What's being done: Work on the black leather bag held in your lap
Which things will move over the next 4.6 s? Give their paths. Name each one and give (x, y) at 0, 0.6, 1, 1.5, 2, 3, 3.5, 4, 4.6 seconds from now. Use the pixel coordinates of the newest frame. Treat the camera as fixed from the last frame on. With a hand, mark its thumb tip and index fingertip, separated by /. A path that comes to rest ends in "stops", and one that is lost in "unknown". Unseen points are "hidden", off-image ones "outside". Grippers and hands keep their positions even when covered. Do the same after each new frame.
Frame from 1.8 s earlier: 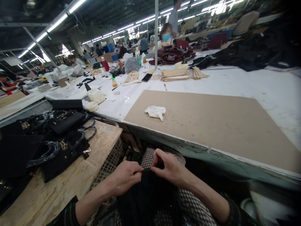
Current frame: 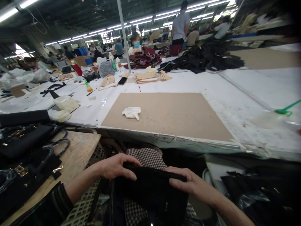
black leather handbag: (151, 190) (153, 186) (156, 188) (151, 188) (155, 188) (156, 196) (157, 192) (156, 192) (159, 192)
left hand: (137, 181)/(143, 170) (142, 168)/(143, 170) (144, 169)/(144, 171) (140, 172)/(141, 173) (142, 168)/(143, 168) (170, 176)/(168, 181) (169, 175)/(163, 178) (168, 174)/(161, 177) (168, 172)/(165, 178)
right hand: (171, 181)/(162, 178) (168, 174)/(162, 174) (161, 174)/(166, 184) (152, 178)/(160, 183) (175, 180)/(174, 187) (173, 184)/(172, 191) (178, 187)/(174, 183) (178, 188)/(170, 183) (174, 191)/(176, 195)

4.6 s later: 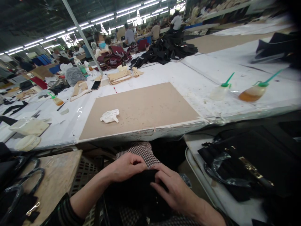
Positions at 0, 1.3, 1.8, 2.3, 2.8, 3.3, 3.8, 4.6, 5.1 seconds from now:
black leather handbag: (141, 191) (146, 182) (140, 192) (143, 188) (140, 188) (132, 193) (128, 198) (137, 185) (141, 187)
left hand: (146, 168)/(145, 174) (143, 178)/(145, 172) (143, 178)/(141, 179) (137, 176)/(142, 177) (126, 180)/(130, 180) (118, 180)/(122, 174) (124, 168)/(125, 168) (131, 162)/(130, 163) (141, 161)/(141, 163)
right hand: (156, 184)/(157, 187) (151, 172)/(151, 178) (153, 173)/(153, 175) (156, 172)/(154, 171) (155, 171)/(148, 171) (146, 178)/(144, 182) (145, 183)/(141, 188) (151, 174)/(147, 179) (154, 173)/(149, 173)

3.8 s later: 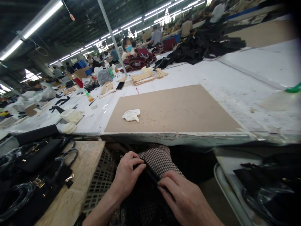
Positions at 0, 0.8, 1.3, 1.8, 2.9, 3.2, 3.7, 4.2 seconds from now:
black leather handbag: (147, 195) (156, 186) (161, 189) (164, 190) (165, 191) (164, 189) (165, 192) (167, 192)
left hand: (144, 165)/(145, 166) (151, 161)/(150, 163) (162, 164)/(161, 166) (164, 164)/(162, 167) (163, 166)/(164, 167) (162, 166)/(164, 166) (165, 168)/(166, 168) (166, 169)/(168, 169)
right hand: (165, 186)/(161, 190) (172, 180)/(168, 183) (176, 179)/(169, 178) (179, 180)/(172, 179) (177, 174)/(171, 173) (176, 172)/(170, 173) (177, 178)/(173, 179) (177, 179)/(174, 180)

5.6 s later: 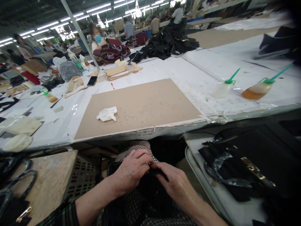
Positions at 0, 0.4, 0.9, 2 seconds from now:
black leather handbag: (150, 192) (150, 193) (141, 179) (126, 212)
left hand: (150, 170)/(151, 172) (148, 171)/(150, 173) (144, 171)/(144, 169) (115, 182)/(112, 184)
right hand: (160, 174)/(151, 168) (157, 175)/(149, 169) (146, 169)/(150, 173) (136, 184)/(123, 187)

